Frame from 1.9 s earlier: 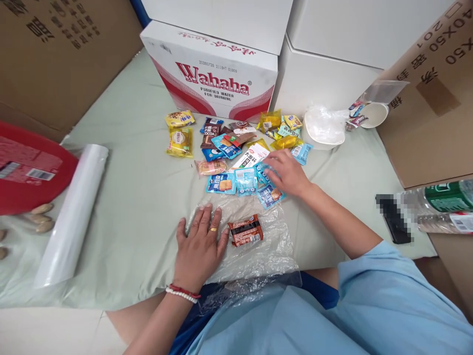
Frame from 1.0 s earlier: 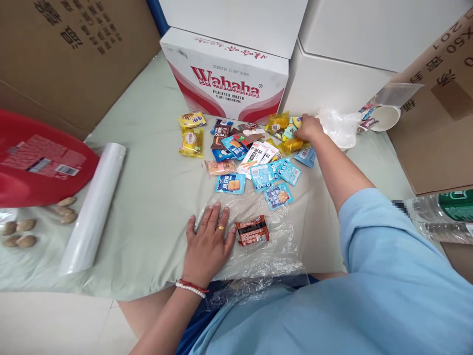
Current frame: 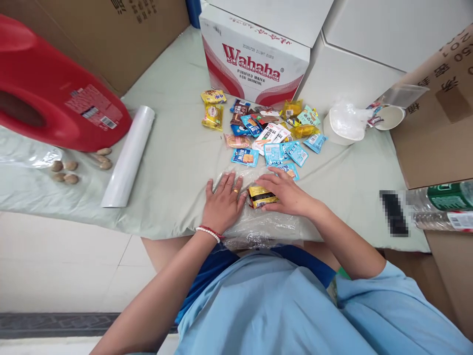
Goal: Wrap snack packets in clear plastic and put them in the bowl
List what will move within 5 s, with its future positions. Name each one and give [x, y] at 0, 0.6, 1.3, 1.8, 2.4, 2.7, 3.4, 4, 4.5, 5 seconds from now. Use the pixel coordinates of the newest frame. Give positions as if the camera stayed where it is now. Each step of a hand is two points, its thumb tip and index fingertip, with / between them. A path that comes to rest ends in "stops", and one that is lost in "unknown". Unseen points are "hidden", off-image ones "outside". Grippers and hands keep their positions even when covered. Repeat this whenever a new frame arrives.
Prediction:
clear plastic wrap sheet: [262, 219] [262, 219] [262, 219] [252, 213] [254, 195] [244, 190] [263, 191] [258, 198] [257, 200] [245, 201]
yellow snack packet with black stripe: [262, 195] [270, 194] [255, 200] [259, 202] [259, 202] [259, 202] [260, 199] [253, 198] stops
left hand: [245, 194]/[244, 178] [246, 193]/[242, 176] [227, 191]/[229, 177] [212, 228]/[231, 224] [222, 212]/[223, 212] [191, 185]/[185, 179] [256, 202]/[260, 195] [252, 208]/[255, 211] [233, 199]/[236, 176] [195, 195]/[202, 194]
right hand: [263, 207]/[254, 184] [271, 203]/[266, 185] [255, 210]/[250, 191] [277, 236]/[270, 204] [286, 195]/[284, 198] [289, 187]/[287, 188] [252, 171]/[250, 172] [259, 206]/[246, 202] [256, 210]/[242, 211] [256, 209]/[243, 211]

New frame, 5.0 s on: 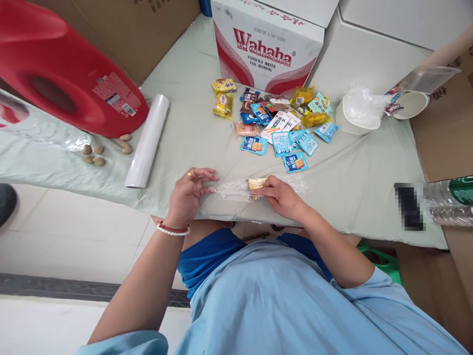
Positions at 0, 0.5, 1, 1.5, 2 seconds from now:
clear plastic wrap sheet: [253, 187] [253, 187] [267, 183] [265, 181] [253, 180]
left hand: [206, 178]/[213, 178] [236, 193]/[229, 195] [267, 196]/[268, 186] [267, 198]/[273, 186] [244, 184]/[242, 181]
right hand: [263, 195]/[250, 196] [258, 196]/[254, 200] [281, 179]/[277, 173] [281, 177]/[281, 178] [260, 178]/[261, 180]

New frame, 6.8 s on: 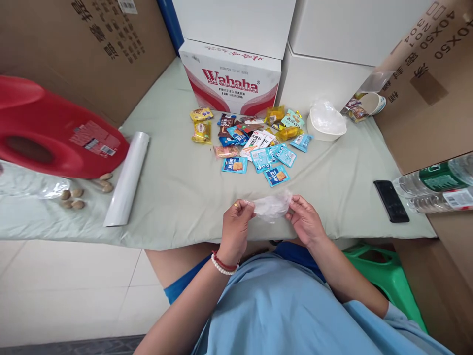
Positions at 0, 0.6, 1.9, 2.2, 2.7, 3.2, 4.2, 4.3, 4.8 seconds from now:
clear plastic wrap sheet: [271, 205] [263, 209] [266, 210] [263, 212] [255, 206] [252, 204] [270, 200] [270, 201] [259, 197]
left hand: [256, 202]/[252, 210] [243, 202]/[237, 204] [243, 197]/[240, 199] [241, 199]/[236, 202] [235, 200]/[231, 202] [233, 200]/[230, 202] [235, 196]/[231, 199] [237, 197]/[233, 200] [217, 195]/[212, 200]
right hand: [288, 201]/[289, 202] [290, 192]/[289, 196] [290, 193]/[289, 190] [292, 194]/[289, 191] [272, 199]/[274, 196] [275, 194]/[279, 200] [301, 178]/[300, 171] [277, 181]/[276, 162] [286, 185]/[286, 188]

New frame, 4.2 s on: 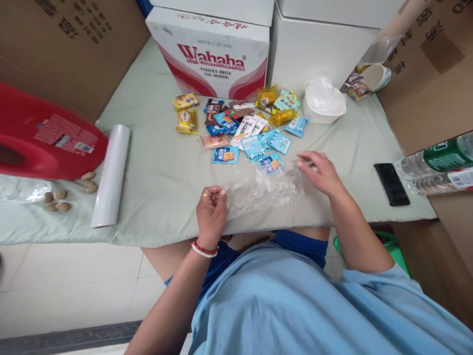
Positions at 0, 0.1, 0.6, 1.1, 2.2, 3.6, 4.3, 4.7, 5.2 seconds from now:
clear plastic wrap sheet: [262, 191] [262, 192] [249, 189] [252, 192] [262, 203] [249, 204] stops
pink snack packet: [215, 141] [215, 141] [215, 141] [215, 141] [215, 141] [215, 141] [252, 175] [251, 193] [251, 193]
red-brown snack packet: hidden hidden hidden hidden [243, 112] [243, 112] [243, 112] [243, 112] [256, 105]
left hand: [225, 189]/[222, 192] [227, 190]/[224, 193] [206, 189]/[202, 195] [223, 206]/[221, 206] [244, 204]/[227, 189] [228, 190]/[224, 173] stops
right hand: [295, 166]/[294, 158] [270, 171]/[268, 150] [277, 175]/[278, 178] [254, 171]/[245, 156] [294, 211]/[288, 220] [263, 151]/[260, 151] [241, 162]/[247, 171] [240, 138]/[239, 139] unknown

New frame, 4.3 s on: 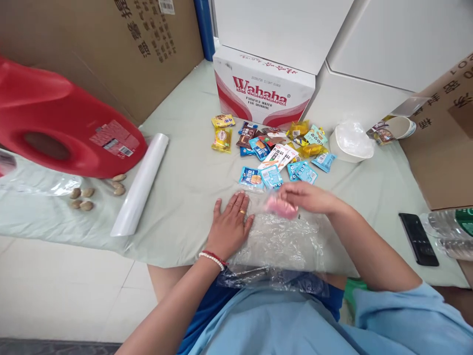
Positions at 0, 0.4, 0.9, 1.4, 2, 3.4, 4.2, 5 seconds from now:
clear plastic wrap sheet: [277, 247] [277, 247] [277, 247] [277, 247] [277, 247] [277, 247] [277, 247] [278, 227]
pink snack packet: [282, 206] [275, 223] [275, 223] [275, 223] [275, 223] hidden hidden hidden
red-brown snack packet: [277, 140] [277, 140] [289, 136] [301, 131] [288, 144] stops
golden yellow snack packet: hidden hidden hidden hidden [299, 155] [269, 224] [271, 223] [280, 227]
left hand: [252, 216]/[249, 196] [251, 215]/[249, 196] [250, 215]/[249, 195] [250, 215]/[250, 196] [250, 215]/[249, 196] [252, 216]/[250, 196] [247, 239]/[256, 228] [239, 233]/[247, 222]
right hand: [276, 193]/[278, 202] [273, 166]/[270, 166] unknown

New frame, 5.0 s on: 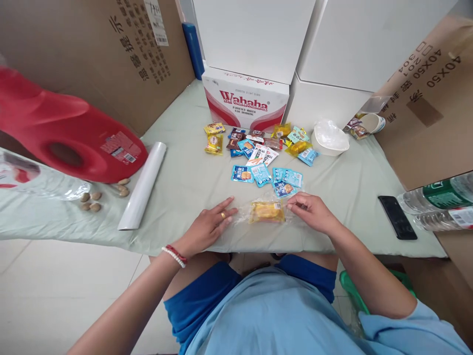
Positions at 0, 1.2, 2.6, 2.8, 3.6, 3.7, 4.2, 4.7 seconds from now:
clear plastic wrap sheet: [265, 210] [272, 204] [262, 209] [263, 210] [273, 207] [275, 208] [271, 206] [257, 206]
golden yellow snack packet: [267, 211] [272, 208] [259, 209] [258, 210] [269, 207] [270, 208] [266, 208] [257, 206]
left hand: [231, 219]/[239, 212] [262, 213]/[267, 208] [230, 196]/[230, 189] unknown
right hand: [288, 204]/[286, 209] [260, 183]/[257, 181] [265, 216]/[254, 212] [263, 215]/[254, 212] [280, 211]/[272, 209] [286, 197]/[282, 191] [287, 202]/[285, 203] [265, 204]/[264, 202]

